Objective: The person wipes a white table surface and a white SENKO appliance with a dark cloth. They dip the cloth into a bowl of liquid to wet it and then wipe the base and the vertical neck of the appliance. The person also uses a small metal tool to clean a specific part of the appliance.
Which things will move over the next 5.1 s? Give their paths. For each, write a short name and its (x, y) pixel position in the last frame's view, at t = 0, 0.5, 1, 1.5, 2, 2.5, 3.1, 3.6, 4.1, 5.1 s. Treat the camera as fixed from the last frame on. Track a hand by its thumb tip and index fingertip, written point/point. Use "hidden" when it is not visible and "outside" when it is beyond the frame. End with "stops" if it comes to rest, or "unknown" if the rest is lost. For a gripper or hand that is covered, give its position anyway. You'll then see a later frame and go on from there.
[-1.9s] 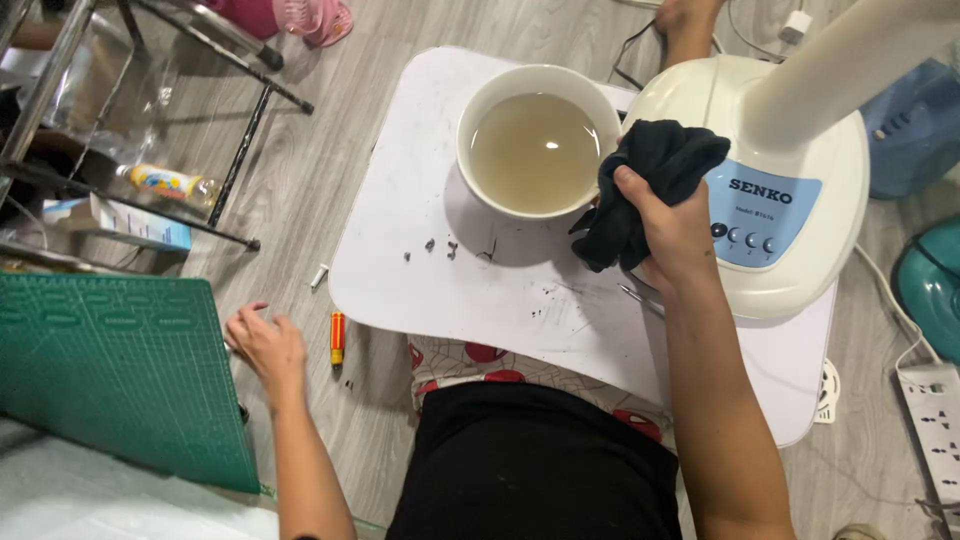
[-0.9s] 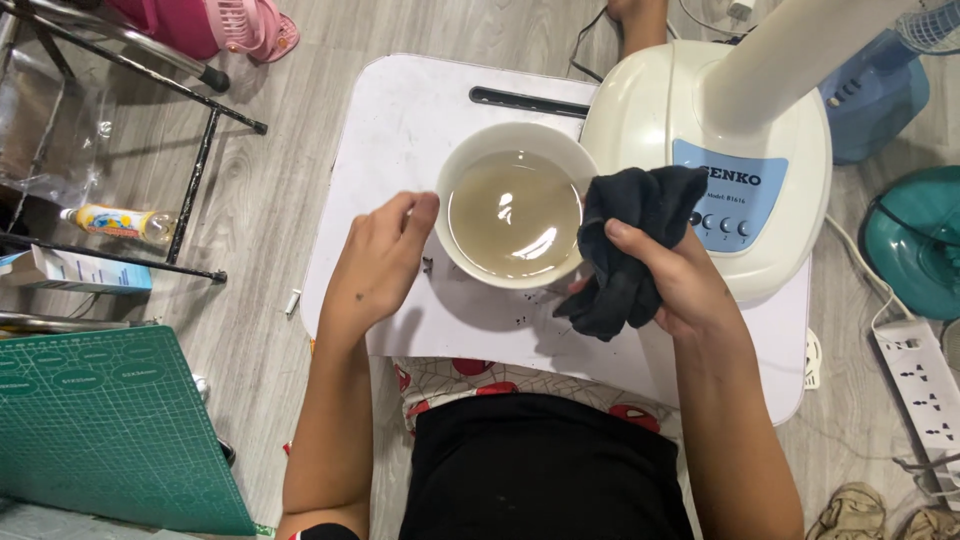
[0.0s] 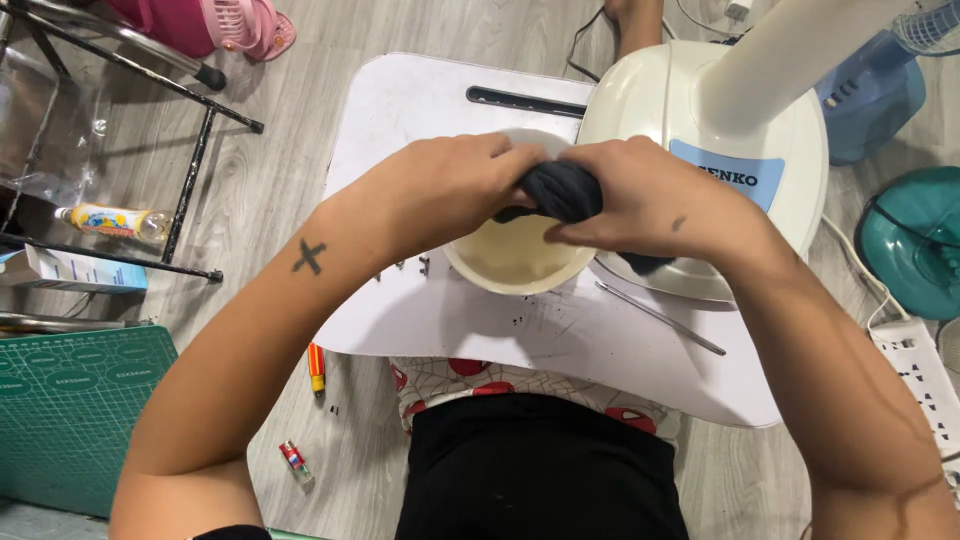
dark cloth: (564, 192) (551, 136) (557, 170) (537, 168) (525, 155) (572, 195) (565, 171) (545, 109) (537, 107) (640, 148)
left hand: (523, 199)/(533, 162) (530, 201)/(542, 118) (530, 184)/(515, 169) (542, 198)/(530, 188) (551, 190)/(521, 184) (524, 130)/(525, 102) (547, 193)/(541, 192) (566, 165)/(532, 155) (562, 164)/(527, 159) (520, 192)/(528, 179)
right hand: (564, 245)/(564, 203) (553, 161)/(560, 175) (595, 190)/(600, 179) (563, 109)/(556, 115) (552, 132)/(521, 55) (548, 162)/(531, 100) (600, 172)/(590, 175) unknown

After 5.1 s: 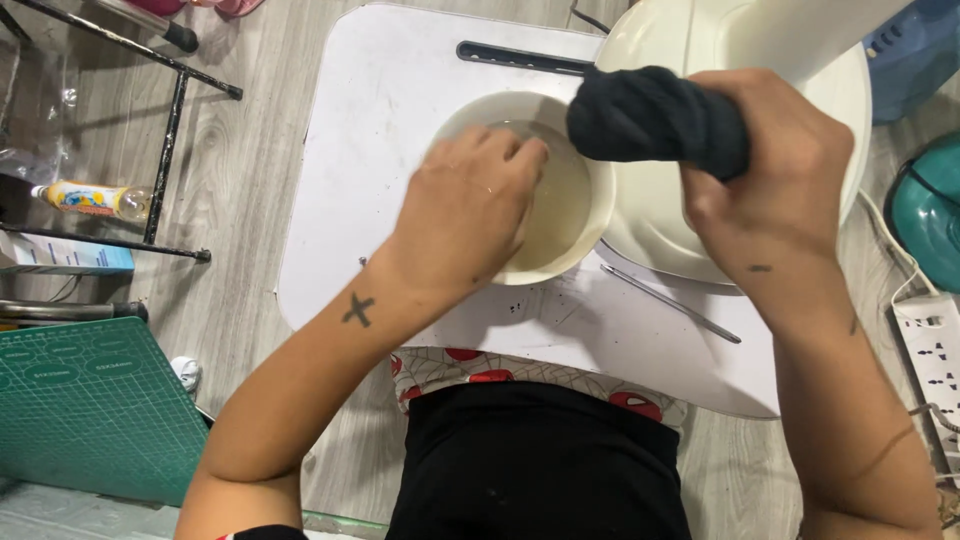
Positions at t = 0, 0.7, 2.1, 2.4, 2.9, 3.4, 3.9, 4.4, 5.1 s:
white bowl: (546, 192) (546, 192) (186, 96) (221, 122) (247, 156) (253, 165) stops
dark cloth: (660, 120) (708, 180) (726, 192) (673, 224) (473, 154) (469, 202) (501, 200) (465, 156) (860, 266)
left hand: (517, 171)/(527, 156) (460, 108)/(433, 82) (111, 114)/(139, 129) (159, 142)/(177, 152) (206, 186)/(222, 191) (215, 194)/(229, 199) (213, 145)/(196, 130) (436, 173)/(452, 114) (904, 215)/(935, 163)
right hand: (688, 135)/(683, 89) (723, 217)/(723, 170) (715, 204)/(739, 136) (675, 247)/(683, 181) (506, 173)/(451, 109) (513, 237)/(450, 225) (534, 225)/(491, 192) (476, 171)/(442, 121) outside/(908, 238)

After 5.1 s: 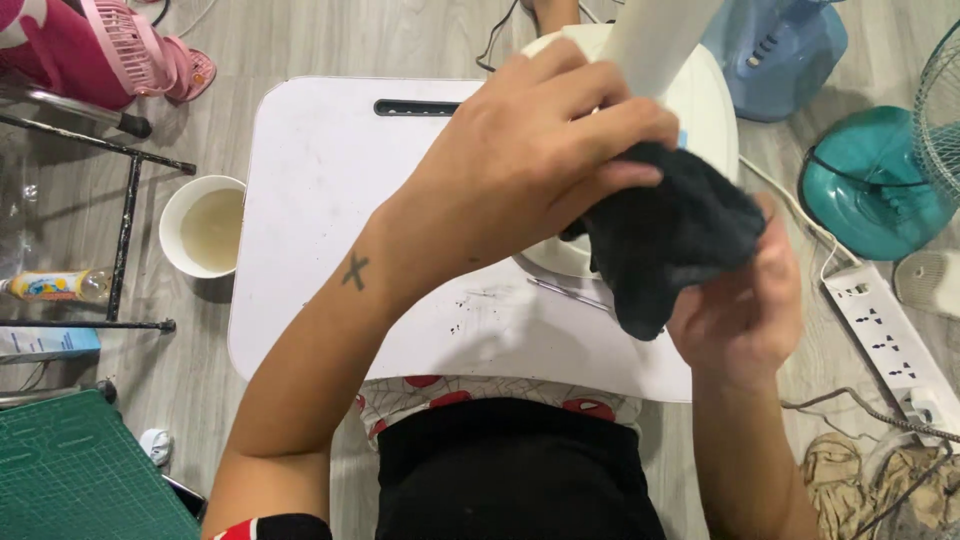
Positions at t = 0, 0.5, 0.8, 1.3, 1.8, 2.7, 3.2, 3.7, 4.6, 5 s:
dark cloth: (667, 228) (477, 260) (488, 283) (436, 176) (463, 236) (620, 318) (677, 353) (595, 338) (513, 309) (534, 323)
white SENKO fan: (653, 83) (653, 83) (653, 83) (653, 83) (653, 83) (629, 108) (546, 165) (508, 191) stops
thin metal tool: (573, 295) (573, 295) (573, 295) (573, 295) (572, 295) (682, 295) (767, 313) (641, 292) (604, 305) hidden
left hand: (658, 179)/(660, 136) (479, 252)/(474, 233) (488, 287)/(502, 285) (438, 128)/(446, 133) (455, 216)/(484, 203) (714, 45)/outside (587, 107)/outside (586, 322)/(602, 249) (530, 289)/(543, 261) (555, 314)/(564, 251)
right hand: (774, 253)/(723, 202) (509, 331)/(504, 316) (518, 371)/(506, 351) (551, 351)/(539, 330) (597, 307)/(600, 294) (660, 317)/(647, 313) (736, 334)/(712, 350) (625, 298)/(608, 290) (580, 318)/(580, 271) (577, 329)/(584, 262)

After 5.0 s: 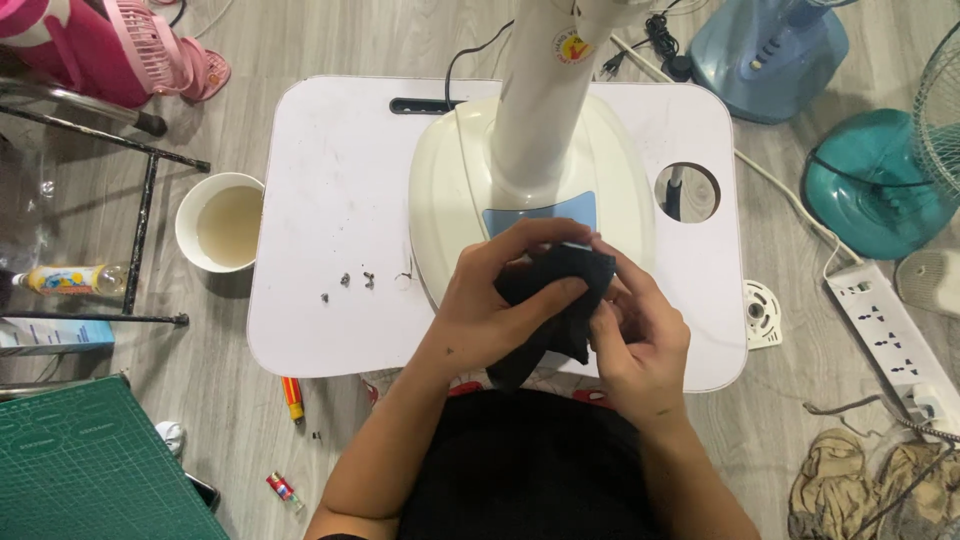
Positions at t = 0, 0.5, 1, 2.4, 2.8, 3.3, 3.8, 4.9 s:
dark cloth: (552, 305) (546, 306) (532, 304) (641, 252) (616, 270) (757, 145) (781, 145) (740, 119)
left hand: (574, 293)/(584, 233) (558, 272)/(566, 250) (547, 261)/(557, 248) (614, 272)/(641, 217) (578, 262)/(610, 174) (617, 80)/outside (639, 79)/outside (639, 71)/outside
right hand: (592, 312)/(599, 248) (584, 305)/(582, 281) (573, 287)/(579, 245) (634, 284)/(626, 250) (617, 254)/(629, 211) (764, 87)/(722, 22) (823, 105)/(755, 18) (772, 92)/(729, 33)

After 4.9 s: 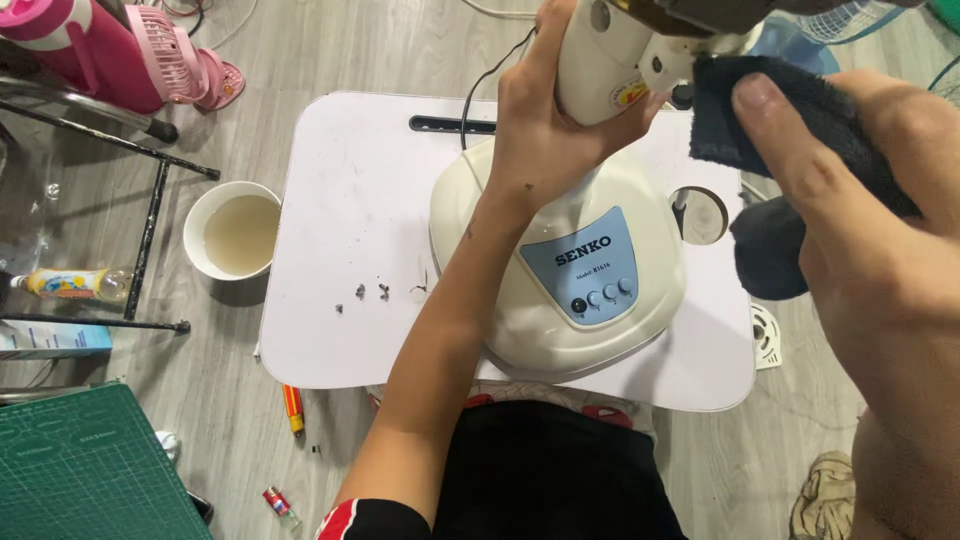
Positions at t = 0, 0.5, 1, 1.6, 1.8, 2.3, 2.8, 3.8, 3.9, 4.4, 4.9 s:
dark cloth: (773, 158) (772, 162) (726, 156) (775, 185) (785, 164) (780, 154) (779, 229) (787, 141) (778, 139) (784, 244) (785, 213)
white SENKO fan: (559, 213) (553, 212) (563, 204) (561, 206) (560, 204) (558, 208) (562, 210) (554, 209) (552, 208) (565, 211) (585, 204)
left hand: (665, 107)/(614, 3) (659, 109)/(606, 10) (660, 116)/outside (663, 114)/outside (663, 110)/outside (662, 114)/outside (655, 111)/outside (660, 114)/outside (655, 114)/outside (656, 109)/(599, 12) (656, 101)/(556, 12)
right hand: (803, 134)/(766, 78) (802, 135)/(765, 58) (785, 118)/(703, 60) (809, 167)/(780, 73) (842, 141)/(776, 54) (800, 155)/(752, 53) (813, 199)/(776, 107) (784, 84)/(741, 58) (780, 92)/(729, 59) (840, 211)/(809, 130) (856, 90)/(834, 47)

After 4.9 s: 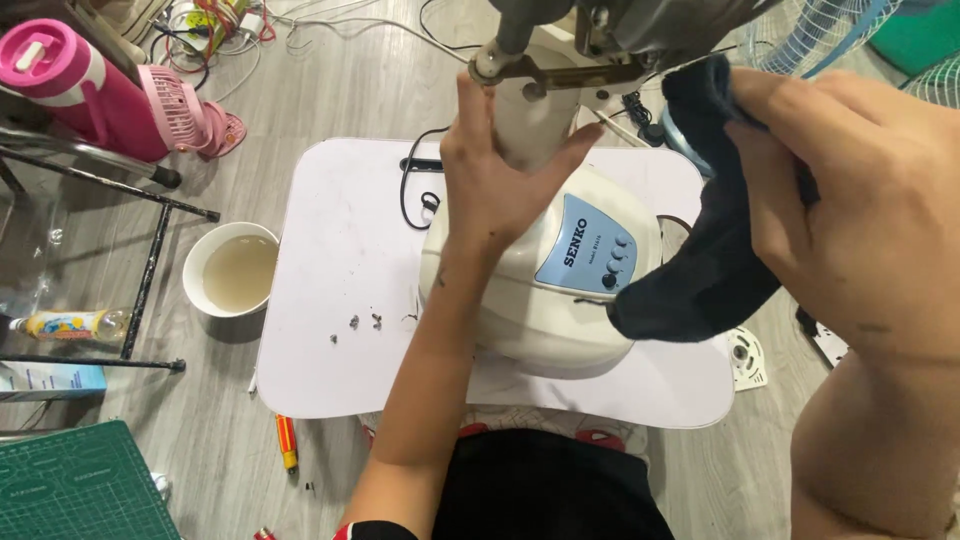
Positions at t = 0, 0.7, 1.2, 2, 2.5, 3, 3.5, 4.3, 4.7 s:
dark cloth: (713, 225) (704, 215) (692, 216) (684, 200) (699, 177) (679, 169) (713, 186) (695, 217) (705, 210)
left hand: (599, 133)/(504, 65) (595, 134)/(545, 59) (588, 129)/(540, 57) (589, 131)/(532, 55) (589, 133)/(538, 64) (584, 131)/(537, 64) (583, 133)/(558, 88) (574, 172)/(582, 65) (571, 177)/(580, 77)
right hand: (756, 117)/(730, 84) (725, 94)/(716, 62) (730, 91)/(711, 62) (723, 95)/(710, 72) (731, 63)/(713, 58) (710, 83)/(707, 52) (735, 143)/(699, 88) (726, 135)/(716, 80) (734, 145)/(708, 97)

